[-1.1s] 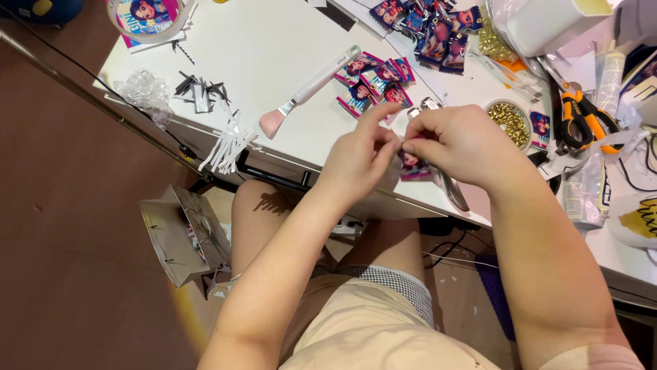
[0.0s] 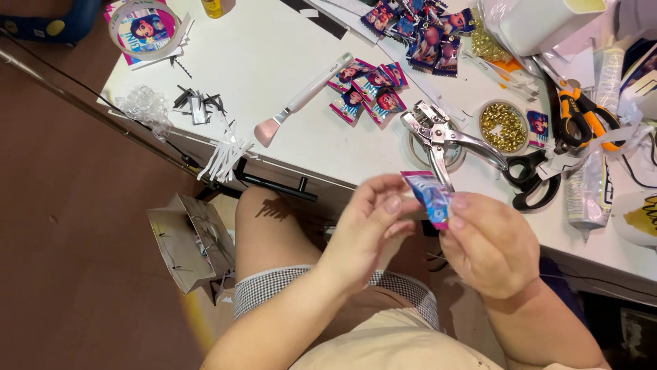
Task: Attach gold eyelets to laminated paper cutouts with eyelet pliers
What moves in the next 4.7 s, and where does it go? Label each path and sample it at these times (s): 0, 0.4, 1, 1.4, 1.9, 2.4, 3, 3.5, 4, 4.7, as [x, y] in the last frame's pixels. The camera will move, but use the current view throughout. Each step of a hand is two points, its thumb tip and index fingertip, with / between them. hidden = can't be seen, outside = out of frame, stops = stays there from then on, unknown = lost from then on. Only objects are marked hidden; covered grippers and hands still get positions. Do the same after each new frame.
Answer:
pink and blue laminated packet cutout: [429, 198] [395, 194] [348, 179] [337, 171] [359, 183] [367, 185] [392, 181] [425, 190] [434, 188] [410, 185]
silver eyelet pliers: [441, 139] [441, 139] [441, 139] [395, 243] [379, 262] [386, 259] [393, 242] [406, 249] [414, 244] [400, 246]
left hand: [402, 205]/[397, 177] [392, 206]/[410, 181] [339, 188]/[360, 169] [332, 185]/[349, 159] [355, 194]/[371, 174] [361, 199]/[382, 176] [431, 277]/[437, 217] [439, 274]/[433, 257] [437, 278]/[435, 262] [404, 199]/[416, 171]
right hand: [452, 229]/[458, 217] [432, 236]/[444, 197] [421, 186]/[455, 120] [465, 305]/[400, 259] [444, 305]/[378, 259] [450, 307]/[392, 256] [420, 294]/[404, 232] [389, 294]/[389, 261] [394, 294]/[394, 267] [425, 306]/[379, 260]

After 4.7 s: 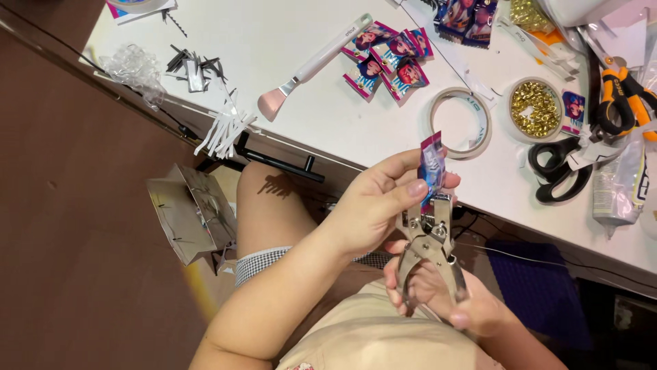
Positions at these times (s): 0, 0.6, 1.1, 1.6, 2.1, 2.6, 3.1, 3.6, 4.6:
pink and blue laminated packet cutout: [432, 171] [423, 167] [353, 89] [360, 85] [391, 117] [470, 52] [423, 96] [417, 103] [407, 114]
silver eyelet pliers: [428, 247] [431, 257] [464, 162] [461, 108] [486, 96] stops
left hand: [426, 186]/[439, 154] [418, 184]/[437, 146] [365, 105]/[348, 78] [360, 104]/[342, 84] [383, 124]/[378, 97] [334, 33]/[358, 76] [379, 84]/[373, 43] [381, 100]/[383, 96] [390, 122]/[385, 85]
right hand: [444, 306]/[392, 250] [516, 338]/[398, 254] [455, 230]/[489, 150] [441, 165]/[484, 97] [448, 148]/[468, 87] [479, 71]/[471, 26] [437, 105]/[430, 92] [430, 105]/[418, 94] [426, 111]/[417, 101]

